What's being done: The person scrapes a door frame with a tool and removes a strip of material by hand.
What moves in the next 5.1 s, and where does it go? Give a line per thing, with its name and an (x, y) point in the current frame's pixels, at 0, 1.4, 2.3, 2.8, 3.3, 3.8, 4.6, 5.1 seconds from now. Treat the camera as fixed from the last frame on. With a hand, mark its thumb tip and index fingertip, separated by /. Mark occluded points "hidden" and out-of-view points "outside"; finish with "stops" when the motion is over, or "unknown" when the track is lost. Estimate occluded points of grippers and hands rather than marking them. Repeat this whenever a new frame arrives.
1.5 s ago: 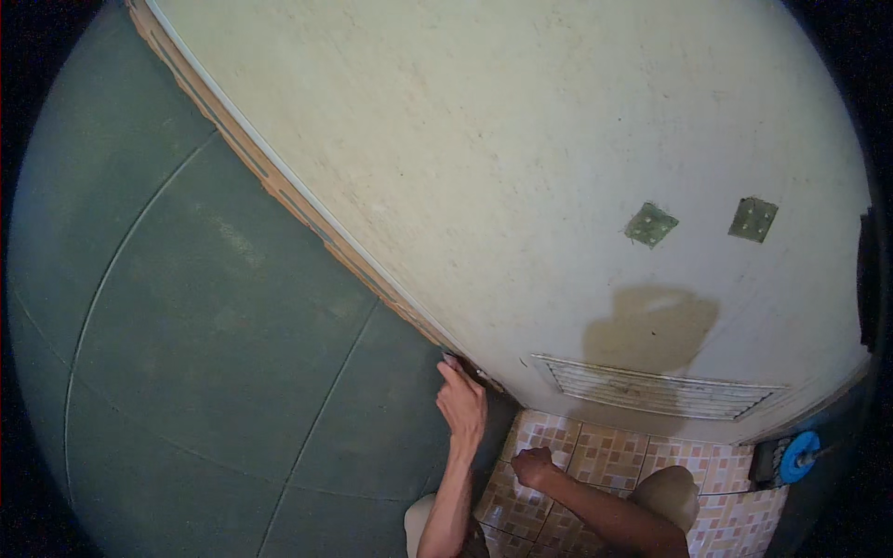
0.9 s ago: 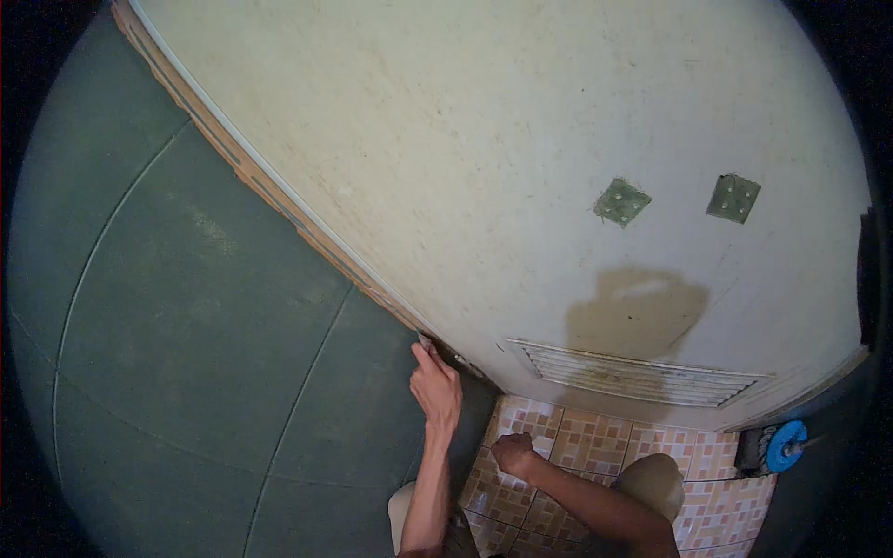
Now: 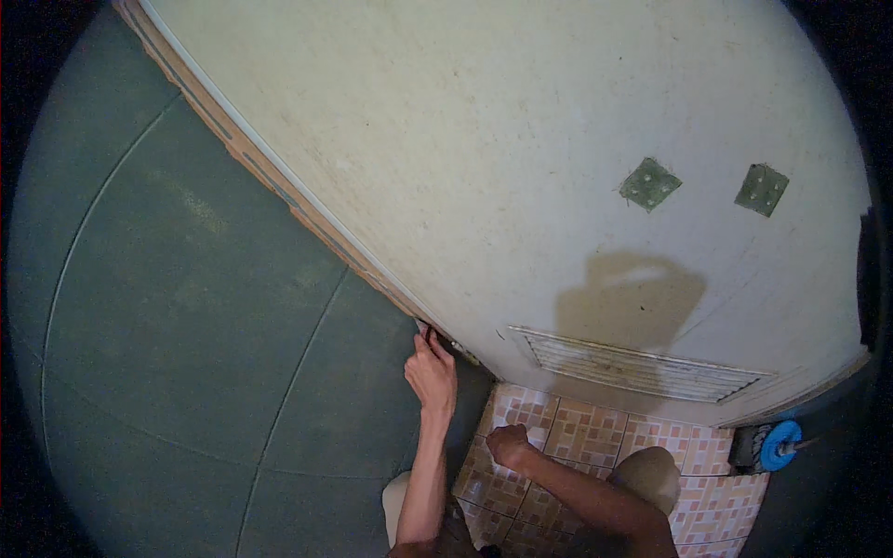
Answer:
small red-handled scraper with metal blade: (424, 331) (436, 334) (413, 321) (421, 324) (435, 336) (438, 334) (429, 332) (442, 341)
left hand: (432, 334)/(428, 333) (441, 343)/(435, 342) (428, 337)/(422, 334) (430, 344)/(425, 339) (439, 346)/(434, 346) (447, 348)/(436, 344) (435, 340)/(430, 341) (450, 356)/(443, 350)

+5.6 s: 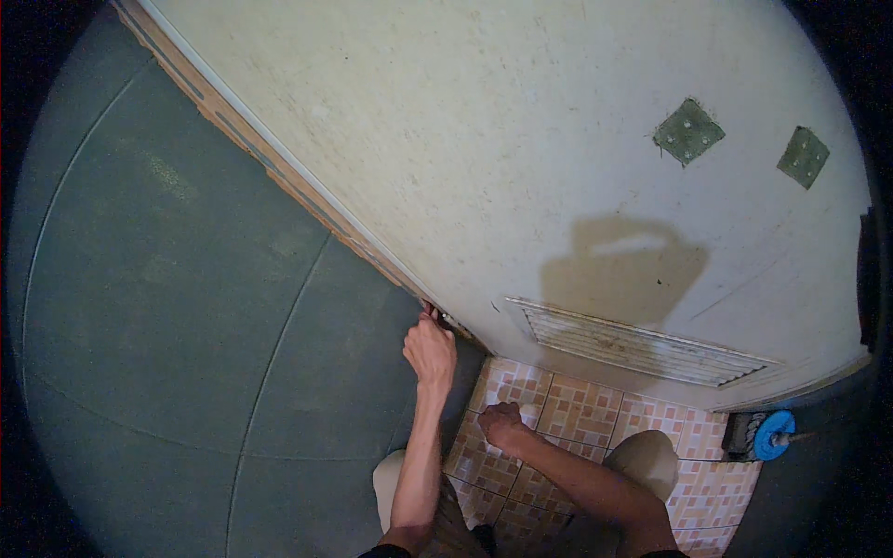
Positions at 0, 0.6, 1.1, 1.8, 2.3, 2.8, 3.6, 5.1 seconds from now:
small red-handled scraper with metal blade: (427, 310) (416, 305) (401, 291) (412, 297) (408, 296) (426, 307) (399, 293) (429, 310)
left hand: (436, 322)/(430, 320) (425, 324)/(418, 321) (409, 303)/(405, 313) (416, 308)/(414, 315) (415, 308)/(414, 315) (428, 318)/(426, 321) (418, 310)/(410, 310) (433, 329)/(430, 326)

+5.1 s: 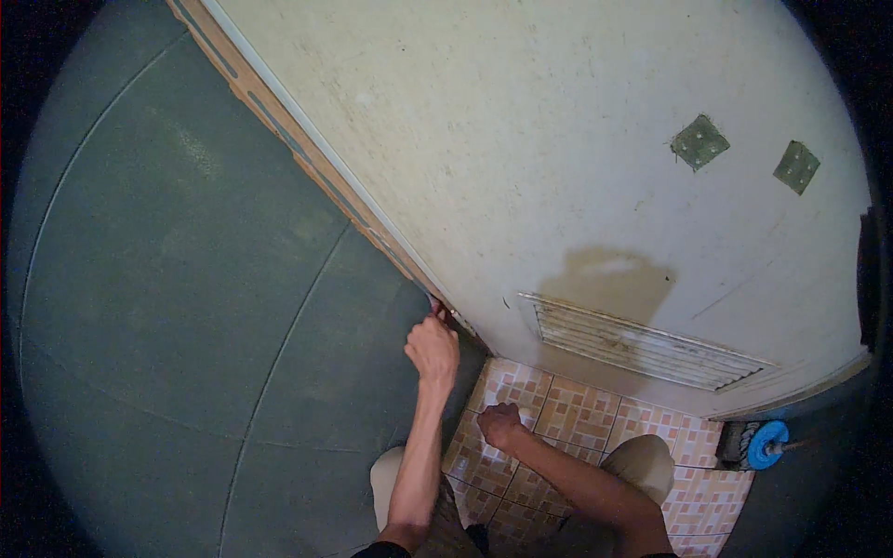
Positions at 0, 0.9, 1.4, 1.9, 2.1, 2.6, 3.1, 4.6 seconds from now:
small red-handled scraper with metal blade: (435, 307) (416, 290) (435, 305) (434, 306) (422, 295) (435, 307) (439, 311) (424, 294)

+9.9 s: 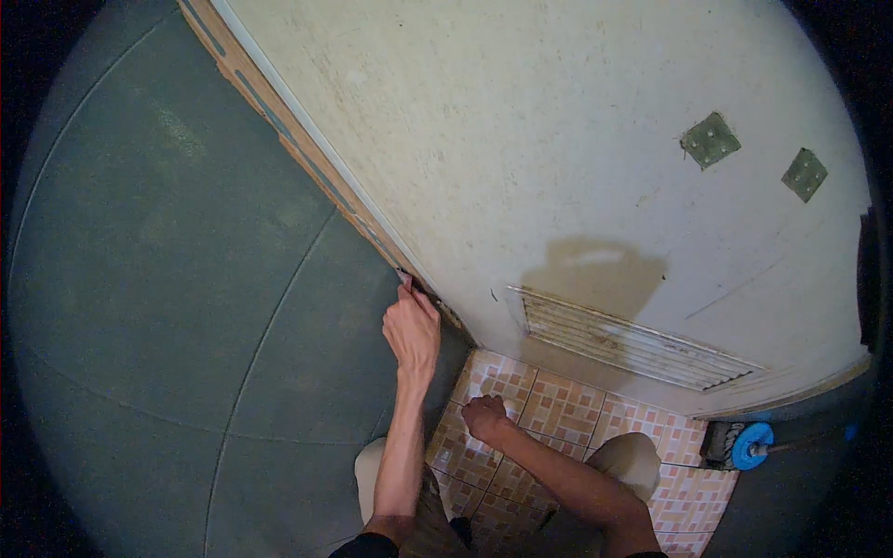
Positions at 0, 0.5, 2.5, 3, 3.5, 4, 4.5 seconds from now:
small red-handled scraper with metal blade: (406, 280) (404, 278) (407, 280) (404, 279) (426, 298) (422, 297) (405, 279)
left hand: (417, 293)/(409, 285) (415, 293)/(408, 287) (419, 295)/(413, 299) (414, 290)/(412, 299) (433, 309)/(429, 311) (431, 311)/(424, 311) (413, 292)/(409, 288)

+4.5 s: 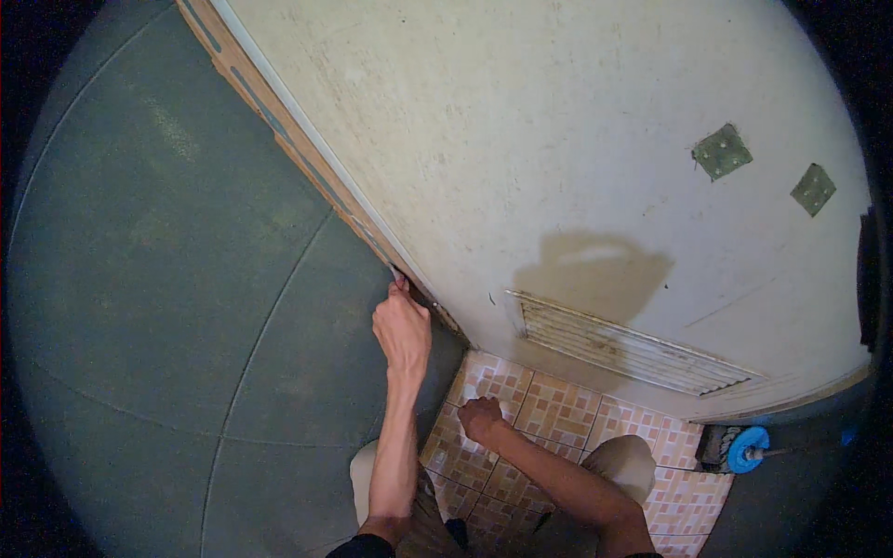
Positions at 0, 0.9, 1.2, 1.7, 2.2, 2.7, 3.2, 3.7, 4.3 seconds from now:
small red-handled scraper with metal blade: (399, 280) (406, 286) (416, 299) (408, 291) (402, 287) (412, 293) (403, 283) (418, 301) (401, 285)
left hand: (407, 294)/(403, 290) (412, 305)/(408, 300) (421, 312)/(415, 307) (416, 310)/(411, 309) (410, 301)/(406, 295) (419, 312)/(414, 308) (410, 298)/(404, 291) (425, 319)/(419, 312) (408, 297)/(406, 297)

